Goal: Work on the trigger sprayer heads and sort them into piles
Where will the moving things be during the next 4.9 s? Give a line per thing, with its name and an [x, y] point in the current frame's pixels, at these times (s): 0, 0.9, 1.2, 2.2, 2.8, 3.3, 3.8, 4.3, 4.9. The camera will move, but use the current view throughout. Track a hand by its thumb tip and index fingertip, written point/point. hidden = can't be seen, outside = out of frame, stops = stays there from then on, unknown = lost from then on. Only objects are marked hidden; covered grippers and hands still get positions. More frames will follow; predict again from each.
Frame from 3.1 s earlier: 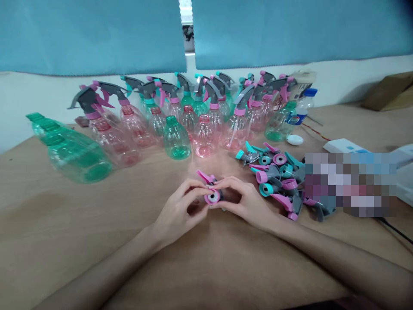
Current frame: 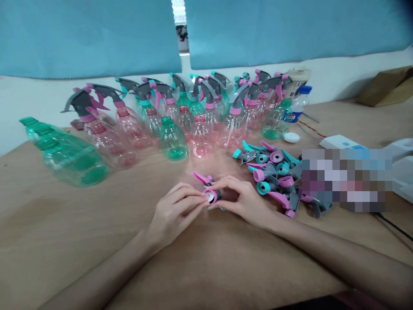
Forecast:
pink and grey trigger sprayer head: [212, 191] [212, 192] [211, 193] [210, 193] [210, 192] [211, 190] [212, 192] [225, 198] [277, 228]
white gasket ring: [210, 197] [210, 199] [209, 200] [209, 199] [209, 196] [209, 194] [209, 196] [219, 200] [261, 219]
left hand: [205, 203]/[211, 202] [203, 201]/[207, 199] [204, 203]/[206, 199] [204, 204]/[206, 204] [206, 211]/[211, 202] [204, 208]/[209, 199] [206, 208]/[212, 195] [215, 220]/[221, 207] [260, 233]/[261, 219]
right hand: [211, 207]/[208, 193] [211, 208]/[208, 194] [211, 210]/[208, 197] [211, 208]/[208, 195] [212, 205]/[208, 194] [211, 201]/[208, 190] [211, 203]/[209, 190] [220, 210]/[217, 195] [265, 232]/[259, 215]

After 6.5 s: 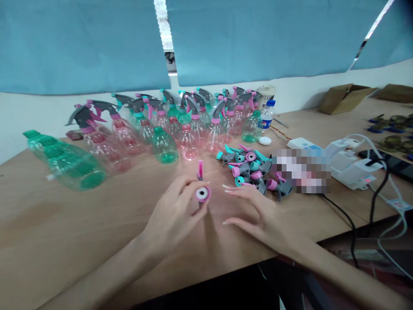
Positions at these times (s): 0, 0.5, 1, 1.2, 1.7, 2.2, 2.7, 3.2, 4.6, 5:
pink and grey trigger sprayer head: [202, 187] [153, 186] [148, 189] stops
pink and grey trigger sprayer head: [240, 170] [240, 170] [240, 170] [240, 170] [242, 162] [241, 173] [221, 183] [208, 187] stops
white gasket ring: hidden hidden hidden hidden [238, 162] [239, 175] [217, 185] [210, 192] [204, 192] [204, 192]
left hand: [204, 199]/[210, 189] [153, 191]/[148, 186] unknown
right hand: [229, 221]/[229, 196] [239, 206]/[235, 196] [239, 176]/[237, 172] [232, 176]/[232, 169] [233, 168]/[237, 163] [236, 184]/[240, 170] [215, 192]/[216, 180] [209, 196]/[206, 187] [201, 197]/[203, 190] [201, 195]/[202, 190]

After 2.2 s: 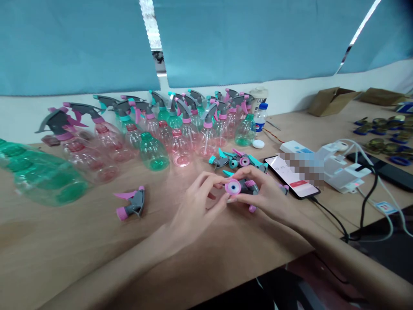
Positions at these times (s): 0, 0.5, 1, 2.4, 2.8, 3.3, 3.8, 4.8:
pink and grey trigger sprayer head: [236, 185] [214, 195] [200, 198] [196, 197] stops
white gasket ring: [233, 188] [211, 197] [203, 203] [197, 204] [197, 204] [196, 201] [199, 207] [190, 203]
left hand: [229, 194]/[231, 187] [206, 207]/[213, 196] [199, 213]/[204, 201] [191, 207]/[197, 206] [191, 207]/[195, 208] [191, 205]/[197, 204] [190, 213]/[200, 207] [189, 203]/[192, 210]
right hand: [230, 197]/[234, 181] [208, 205]/[209, 191] [202, 208]/[198, 198] [194, 209]/[195, 201] [194, 207]/[194, 202] [196, 205]/[197, 195] [197, 204]/[197, 195] [196, 208]/[195, 197]

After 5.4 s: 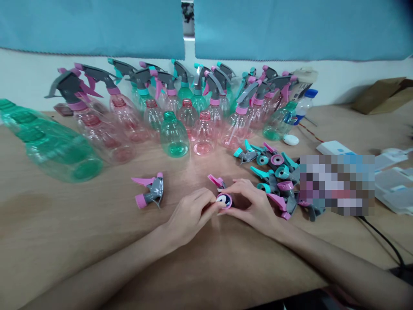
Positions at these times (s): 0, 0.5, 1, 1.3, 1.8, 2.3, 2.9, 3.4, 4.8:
left hand: [221, 203]/[214, 213] [225, 208]/[215, 219] [223, 214]/[224, 207] [227, 220]/[230, 209] [227, 223]/[232, 209] [224, 220]/[229, 207] [222, 213]/[229, 207] [223, 213]/[230, 206] [222, 214]/[228, 210]

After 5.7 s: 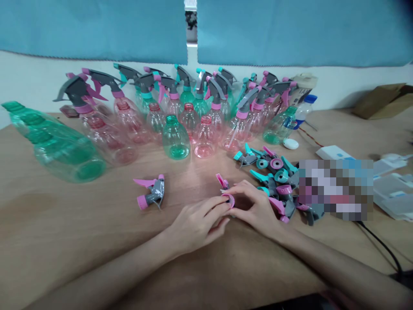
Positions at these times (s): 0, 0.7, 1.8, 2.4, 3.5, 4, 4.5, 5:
pink and grey trigger sprayer head: [227, 195] [226, 196] [165, 200] [159, 218] [168, 201] stops
teal and grey trigger sprayer head: [247, 158] [247, 158] [247, 158] [247, 158] [247, 158] [247, 156] [235, 164] [231, 191]
white gasket ring: [230, 201] [228, 202] [161, 205] hidden hidden hidden hidden hidden
left hand: [225, 219]/[233, 207] [205, 207]/[212, 205] [119, 255]/[130, 249] [139, 240]/[147, 238] [205, 227]/[205, 233] [250, 167]/[254, 155] [241, 175]/[246, 168] [238, 201]/[241, 190]
right hand: [224, 210]/[224, 195] [224, 215]/[225, 197] [155, 211]/[163, 202] [138, 233]/[150, 216] [217, 206]/[219, 197] [276, 211]/[274, 181] [266, 204]/[265, 184] [272, 195]/[270, 191]

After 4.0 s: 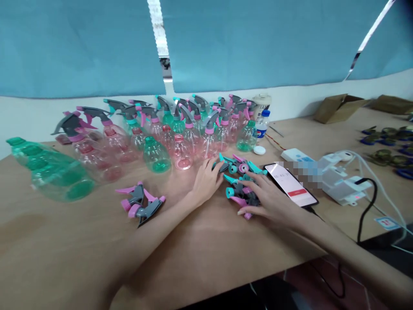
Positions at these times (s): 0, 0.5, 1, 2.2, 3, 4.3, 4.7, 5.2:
teal and grey trigger sprayer head: [222, 165] [212, 173] [207, 197] [201, 200] [199, 198] [199, 192] [201, 195] [203, 194]
left hand: [221, 175]/[224, 164] [214, 182]/[219, 176] [209, 204]/[212, 195] [193, 207]/[196, 197] [190, 209]/[192, 200] [186, 208]/[195, 195] [187, 209]/[198, 198] [187, 213]/[198, 197]
right hand: [240, 210]/[238, 185] [234, 205]/[233, 188] [236, 196]/[236, 193] [230, 197]/[232, 190] [206, 205]/[203, 195] [195, 203]/[192, 191] stops

